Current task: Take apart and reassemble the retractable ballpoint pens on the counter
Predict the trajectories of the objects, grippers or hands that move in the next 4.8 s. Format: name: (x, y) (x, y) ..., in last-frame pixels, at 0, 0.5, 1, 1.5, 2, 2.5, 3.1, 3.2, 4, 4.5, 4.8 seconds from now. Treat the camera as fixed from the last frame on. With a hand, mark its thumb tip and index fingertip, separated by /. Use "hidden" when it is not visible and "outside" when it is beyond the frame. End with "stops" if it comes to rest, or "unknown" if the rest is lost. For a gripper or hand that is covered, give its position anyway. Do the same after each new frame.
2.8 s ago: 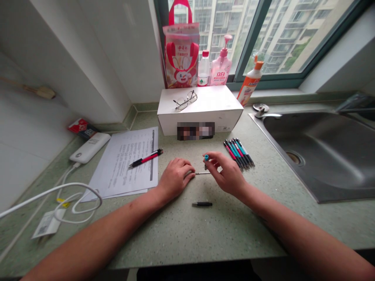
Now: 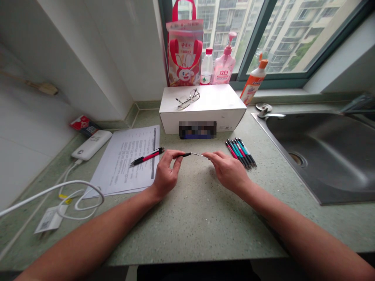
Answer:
black pen grip section: (185, 155) (188, 159) (190, 161) (193, 166) (191, 168) (192, 169) (193, 170) (192, 170) (195, 164) stops
left hand: (181, 158)/(183, 155) (185, 159)/(188, 158) (187, 162)/(190, 160) (192, 166)/(191, 166) (194, 169)/(193, 168) (195, 171)/(197, 169) (194, 172)/(196, 172) (195, 172)/(196, 170) (191, 166)/(191, 165) stops
right hand: (215, 161)/(203, 155) (216, 163)/(201, 158) (215, 164)/(200, 160) (204, 169)/(197, 166) (203, 170)/(197, 168) (202, 172)/(200, 169) (200, 171)/(199, 173) (200, 170)/(199, 172) (203, 167)/(202, 166) stops

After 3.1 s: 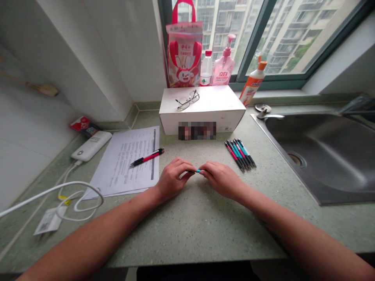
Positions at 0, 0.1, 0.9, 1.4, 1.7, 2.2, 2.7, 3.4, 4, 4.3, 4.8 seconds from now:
teal pen barrel: (199, 171) (199, 171) (201, 166) (201, 166) (201, 167) (201, 169) (200, 168) (201, 159) (201, 158) (201, 159) (208, 160)
left hand: (194, 172)/(196, 172) (195, 173)/(196, 170) (191, 167)/(191, 166) (191, 167)/(191, 164) (192, 168)/(192, 165) (193, 170)/(192, 168) (193, 169)/(193, 168) (189, 168)/(189, 167) (189, 167)/(188, 166) (189, 168)/(189, 166) (194, 172)/(193, 169)
right hand: (200, 172)/(199, 174) (199, 171)/(199, 173) (202, 168)/(202, 167) (202, 167)/(201, 168) (203, 167)/(202, 168) (203, 168)/(201, 173) (203, 168)/(205, 175) (211, 154)/(207, 143) (209, 157)/(208, 139) (210, 157)/(208, 140) (205, 162)/(199, 161)

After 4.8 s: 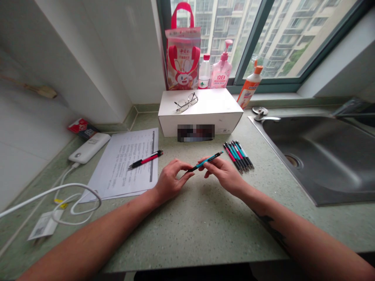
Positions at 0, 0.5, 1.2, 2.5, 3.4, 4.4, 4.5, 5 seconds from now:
teal pen barrel: (207, 161) (247, 140) (243, 147) stops
black pen grip section: (193, 169) hidden hidden (252, 161) stops
red pen barrel: (150, 158) (150, 158) hidden (198, 167) stops
black pen grip section: (136, 165) (136, 165) hidden (189, 168) (188, 165) (190, 166) stops
left hand: (193, 173)/(192, 170) (190, 170)/(191, 165) (156, 155)/(156, 152) (193, 172)/(194, 168) (188, 168)/(190, 165) (189, 168)/(190, 167) stops
right hand: (204, 163)/(198, 162) (247, 146)/(249, 145) (248, 150)/(247, 150) (202, 166)/(203, 169) (203, 166)/(200, 164) stops

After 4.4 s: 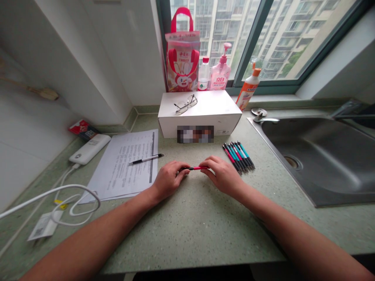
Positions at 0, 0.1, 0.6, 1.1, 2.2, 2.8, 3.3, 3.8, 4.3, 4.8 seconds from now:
black pen grip section: (189, 168) (189, 169) (190, 169) (191, 168) (184, 166) (181, 161) stops
thin ink refill: hidden hidden hidden hidden (195, 165) (194, 157) (194, 158) (197, 159) (200, 159) (198, 175)
left hand: (188, 170)/(189, 169) (188, 170)/(189, 169) (188, 171)/(189, 170) (188, 170)/(189, 170) (184, 166)/(184, 166) (181, 162)/(182, 161) (181, 162)/(182, 162) (183, 163)/(183, 163) (180, 163)/(182, 159) (179, 162)/(183, 161)
right hand: (201, 169)/(199, 168) (201, 169)/(200, 168) (200, 169)/(200, 168) (201, 168)/(199, 169) (204, 170)/(203, 171) (198, 166)/(194, 166) (199, 172)/(197, 173) (202, 164)/(202, 161) (211, 157)/(209, 160) (210, 171)/(209, 173)

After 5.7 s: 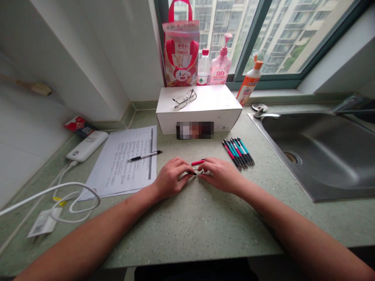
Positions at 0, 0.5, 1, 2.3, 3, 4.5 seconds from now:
black pen grip section: (192, 173) (195, 175) (199, 171) (199, 169) (200, 169) (199, 178)
left hand: (192, 174)/(194, 173) (194, 176)/(192, 174) (192, 171)/(192, 173) (190, 170)/(190, 173) (189, 169)/(188, 174) (184, 165)/(184, 165)
right hand: (200, 175)/(199, 172) (197, 180)/(193, 170) (199, 174)/(202, 171) (197, 172)/(196, 170) (198, 170)/(195, 168) (199, 181)/(197, 180)

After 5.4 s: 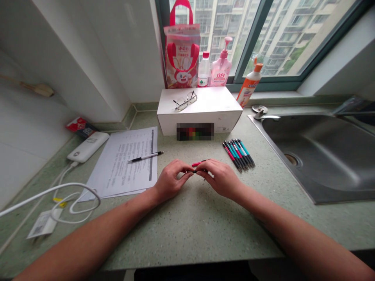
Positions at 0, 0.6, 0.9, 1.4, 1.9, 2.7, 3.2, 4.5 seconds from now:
black pen grip section: (197, 172) (198, 170) (198, 169) (198, 170) (195, 170) (201, 181) stops
left hand: (192, 173)/(194, 172) (191, 172)/(192, 170) (191, 171)/(192, 169) (191, 171)/(191, 169) (191, 172)/(191, 170) (195, 181)/(195, 182) (195, 179)/(193, 180) (191, 173)/(190, 173)
right hand: (198, 172)/(196, 172) (197, 176)/(195, 167) (197, 173)/(195, 167) (198, 173)/(196, 166) (199, 170)/(196, 169) (207, 175)/(207, 175) (200, 175)/(201, 176) (205, 171)/(206, 173)

